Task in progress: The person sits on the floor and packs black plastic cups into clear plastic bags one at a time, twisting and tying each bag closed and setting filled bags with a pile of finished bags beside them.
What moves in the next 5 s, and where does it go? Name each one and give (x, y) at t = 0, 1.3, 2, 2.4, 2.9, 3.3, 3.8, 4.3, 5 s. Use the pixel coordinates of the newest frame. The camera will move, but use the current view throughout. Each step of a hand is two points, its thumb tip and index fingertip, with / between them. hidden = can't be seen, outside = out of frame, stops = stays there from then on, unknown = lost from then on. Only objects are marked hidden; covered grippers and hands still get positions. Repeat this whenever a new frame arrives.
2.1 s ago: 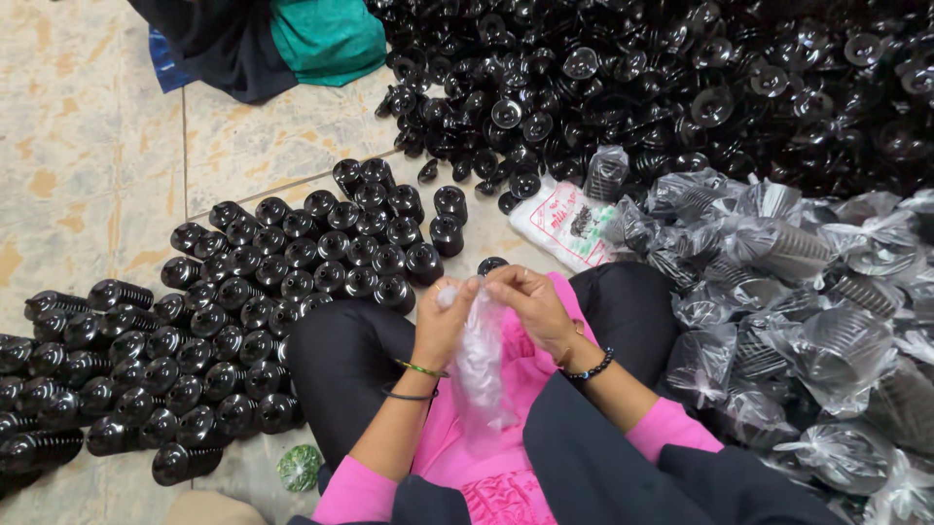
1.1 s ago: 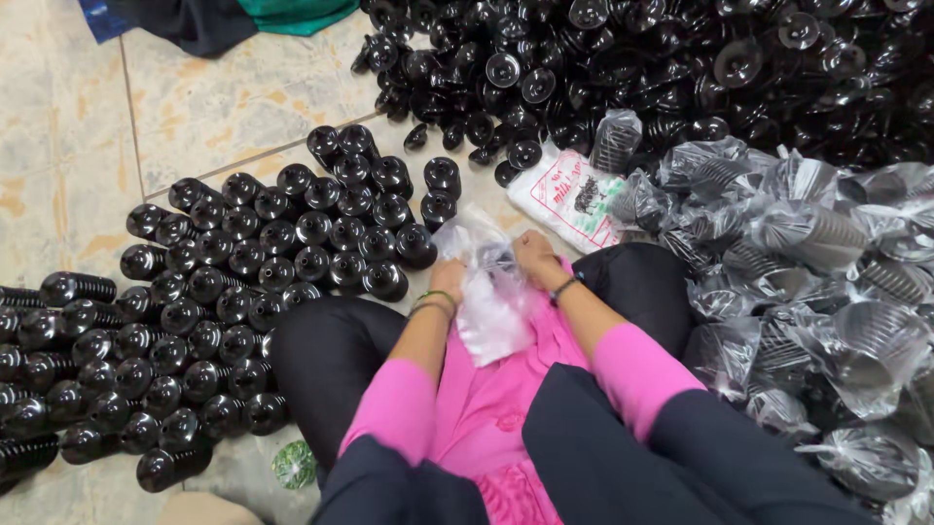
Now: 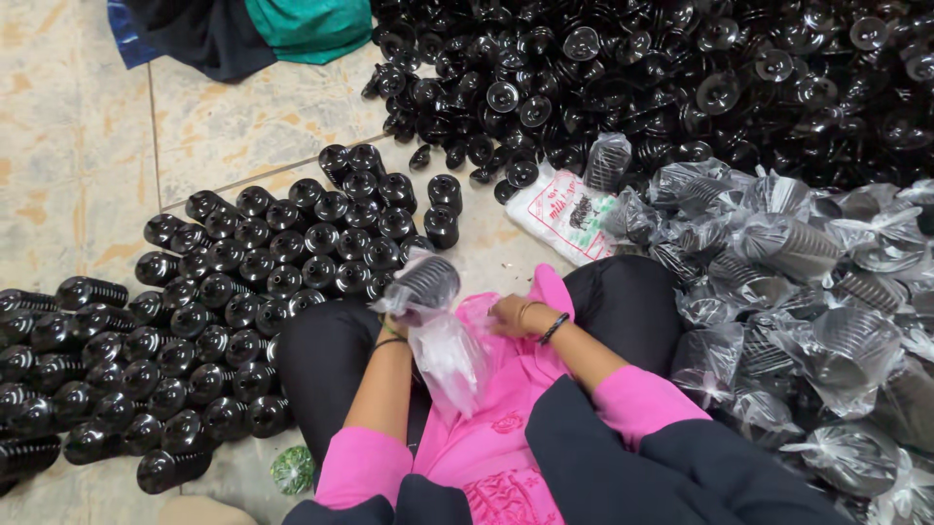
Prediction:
stack of black plastic cups: (428, 284) (423, 289) (452, 310) (484, 336) (505, 334) (513, 313) (492, 323) (482, 348) (502, 357)
clear plastic bag: (423, 287) (431, 300) (454, 319) (474, 327) (499, 333) (504, 310) (485, 316) (474, 341) (497, 347)
bunch of clear plastic bags: (448, 365) (466, 370) (463, 386) (440, 392) (426, 404) (446, 388) (442, 403) (427, 422) (443, 420)
left hand: (422, 250)/(443, 248) (411, 262)/(426, 252) (432, 272)/(440, 270) (458, 304)/(472, 302) (468, 344)/(465, 338) (459, 294)/(459, 313) (448, 296)/(447, 313) (437, 316)/(428, 327) (490, 312)/(499, 321)
right hand: (479, 333)/(483, 310) (384, 306)/(390, 298) (475, 277)/(455, 285) (489, 317)/(477, 288) (534, 340)/(541, 323) (535, 320)/(547, 312) (513, 339)/(520, 328) (509, 354)/(511, 344) (505, 337)/(503, 329)

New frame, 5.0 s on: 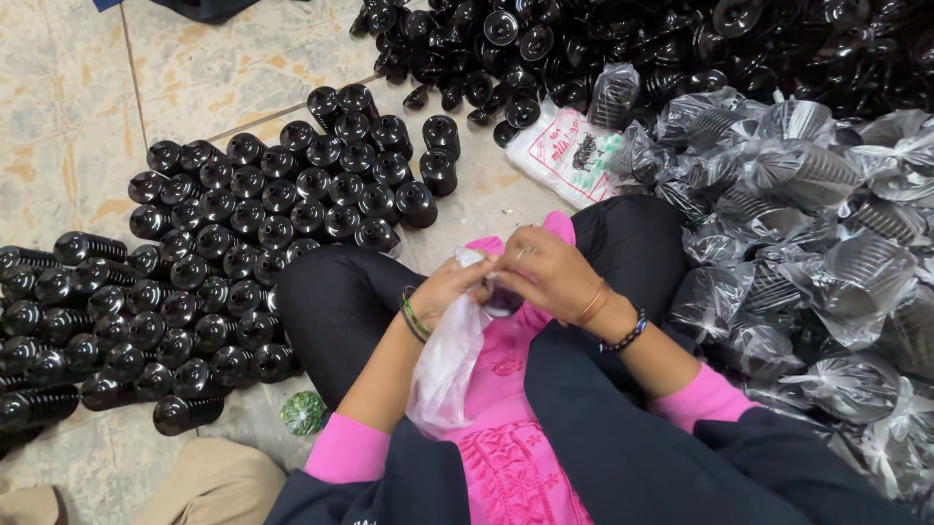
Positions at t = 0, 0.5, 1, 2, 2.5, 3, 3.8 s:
stack of black plastic cups: (501, 298) (496, 301) (491, 276) (471, 246) (486, 255) (501, 260) (492, 267)
clear plastic bag: (498, 293) (496, 291) (491, 271) (471, 245) (486, 255) (501, 260) (492, 267)
bunch of clear plastic bags: (445, 365) (446, 374) (452, 363) (469, 343) (455, 340) (468, 334) (462, 336)
left hand: (490, 258)/(499, 268) (493, 277)/(477, 283) (483, 269)/(476, 275) (481, 265)/(474, 268) (468, 254)/(465, 267) (502, 264)/(488, 267) (492, 266)/(481, 263)
right hand: (505, 282)/(503, 275) (501, 289)/(489, 267) (501, 287)/(500, 279) (495, 270)/(493, 256) (509, 266)/(518, 265) (513, 256)/(513, 250) (500, 274)/(501, 268)

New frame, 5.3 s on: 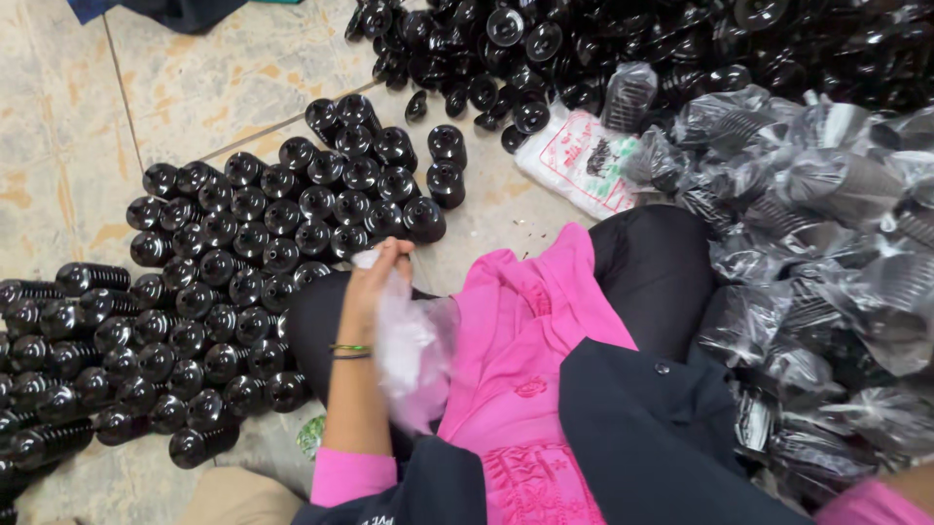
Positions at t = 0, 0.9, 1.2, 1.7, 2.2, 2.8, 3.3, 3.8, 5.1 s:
stack of black plastic cups: (447, 147) (447, 147) (447, 147) (460, 157) (499, 233) stops
clear plastic bag: hidden hidden hidden hidden hidden (492, 247) (504, 255) (508, 273) (491, 236)
bunch of clear plastic bags: (413, 350) (426, 363) (475, 301) (481, 305) (468, 308) (437, 335) (499, 328) (499, 343) (492, 296)
left hand: (388, 246)/(407, 252) (434, 268)/(441, 262) (454, 229)/(452, 236) (468, 233)/(467, 238) (445, 221)/(455, 219) (405, 236)/(416, 232) (509, 247)/(503, 242) (495, 251)/(500, 261) (480, 228)/(465, 218)
right hand: (855, 237)/(878, 213) (468, 228)/(474, 238) (461, 189)/(470, 185) (459, 170)/(436, 154) (487, 232)/(481, 203) (527, 210)/(517, 204) (520, 246)/(513, 210) (528, 221)/(527, 233) (496, 239)/(495, 237)

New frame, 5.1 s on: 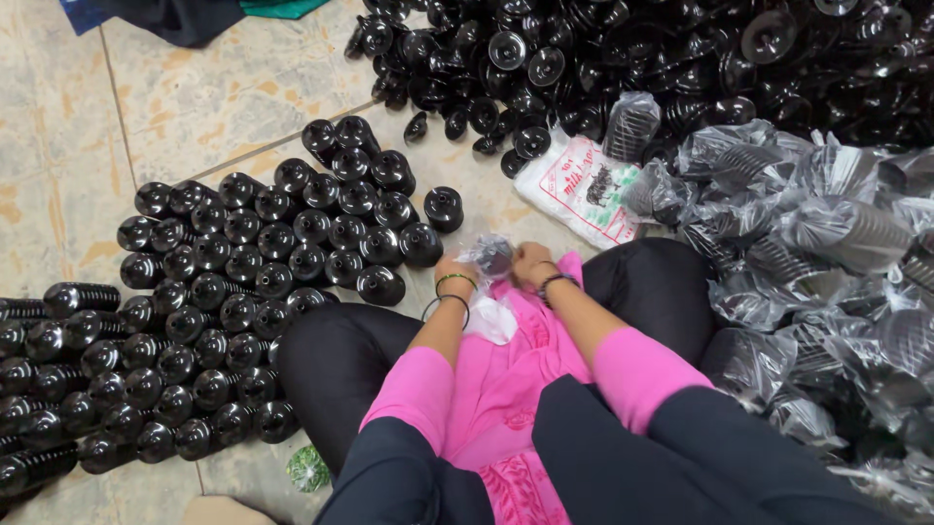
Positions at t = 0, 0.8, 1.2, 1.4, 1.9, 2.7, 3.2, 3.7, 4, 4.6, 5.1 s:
stack of black plastic cups: (492, 258) (470, 272) (470, 298) (491, 347) (517, 329) (499, 317) (496, 325) (505, 330) (511, 333) (502, 319) (497, 354)
clear plastic bag: (489, 258) (456, 265) (467, 291) (490, 338) (511, 320) (496, 306) (494, 309) (497, 316) (505, 319) (499, 307) (496, 344)
bunch of clear plastic bags: (489, 318) (491, 353) (471, 378) (433, 382) (414, 391) (427, 385) (448, 385) (460, 398) (468, 385) (477, 381) (446, 392)
left hand: (478, 249)/(463, 238) (438, 230)/(452, 216) (447, 255)/(458, 228) (469, 282)/(475, 267) (483, 334)/(462, 318) (467, 305)/(457, 315) (481, 284)/(491, 292) (512, 323)/(505, 318) (503, 306)/(487, 308) (501, 304)/(489, 304) (489, 312)/(484, 312)
right hand: (494, 262)/(493, 260) (488, 233)/(487, 236) (498, 236)/(497, 238) (509, 275)/(503, 276) (540, 303)/(544, 297) (534, 293)/(539, 287) (506, 323)/(499, 315) (515, 311)/(513, 301) (505, 319)/(501, 295) (507, 307)/(511, 302) (504, 329)/(505, 328)

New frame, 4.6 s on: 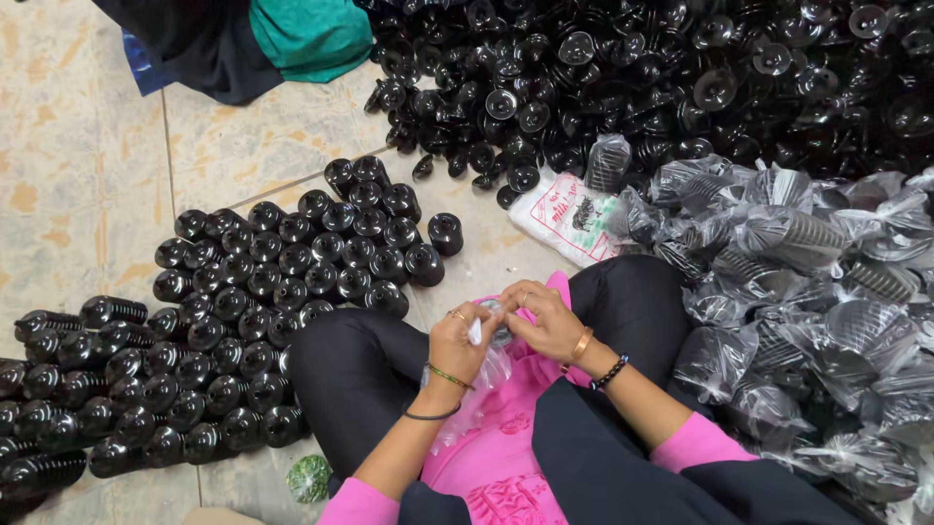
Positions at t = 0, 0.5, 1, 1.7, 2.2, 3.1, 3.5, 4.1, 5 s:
stack of black plastic cups: (496, 324) (493, 362) (498, 320) (493, 319) (493, 316) (493, 311) (502, 327) (496, 308) hidden
clear plastic bag: (495, 319) (493, 358) (498, 317) (491, 316) (489, 319) (493, 308) (502, 327) (496, 305) hidden
bunch of clear plastic bags: (474, 391) (445, 408) (475, 380) (472, 389) (466, 394) (482, 375) (477, 369) (481, 385) (475, 377)
left hand: (497, 317)/(486, 317) (487, 330)/(483, 330) (497, 327)/(496, 319) (482, 308)/(475, 312) (483, 312)/(483, 312) (489, 304)/(482, 306) (495, 315)/(492, 311) (492, 307)/(487, 312) (494, 288)/(500, 298)
right hand: (503, 319)/(506, 315) (499, 340)/(501, 339) (512, 322)/(512, 318) (509, 306)/(510, 303) (498, 330)/(503, 322) (502, 313)/(503, 305) (506, 315)/(506, 311) (512, 313)/(513, 309) (727, 306)/(746, 281)

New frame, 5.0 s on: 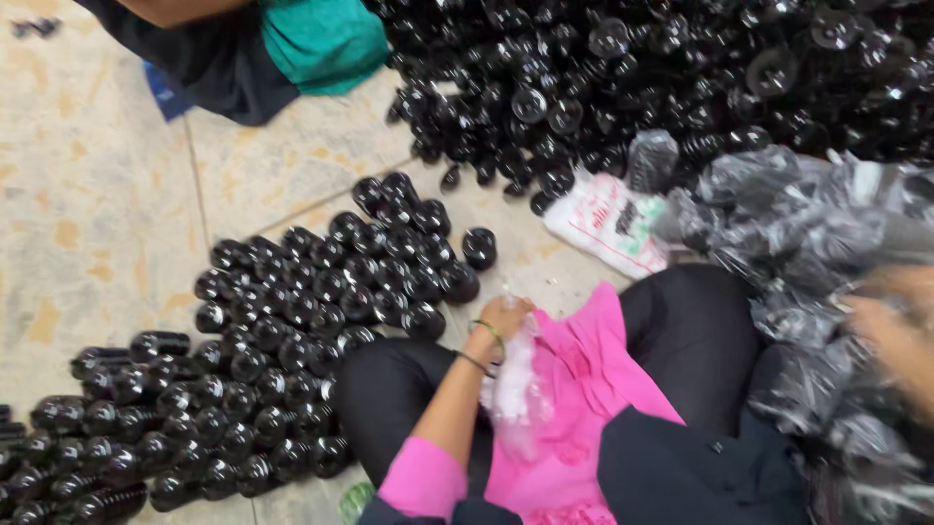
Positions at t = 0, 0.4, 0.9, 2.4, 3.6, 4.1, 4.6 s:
stack of black plastic cups: (479, 248) (475, 257) hidden (538, 293) (522, 291) (536, 306) (561, 354)
clear plastic bag: hidden hidden hidden (544, 400) (519, 299) (533, 302) (551, 345)
bunch of clear plastic bags: (515, 388) (516, 350) (533, 343) (460, 458) (527, 360) (471, 390) (498, 439)
left hand: (530, 296)/(536, 305) (503, 272)/(491, 267) (508, 260)/(504, 251) (503, 378)/(495, 393) (497, 251)/(502, 251) (499, 309)/(487, 316) (549, 351)/(544, 349)
right hand: (800, 319)/(820, 289) (480, 267)/(457, 238) (521, 297)/(518, 275) (584, 374)/(582, 374) (526, 261)/(521, 255) (573, 303)/(575, 300) (554, 329)/(551, 323)

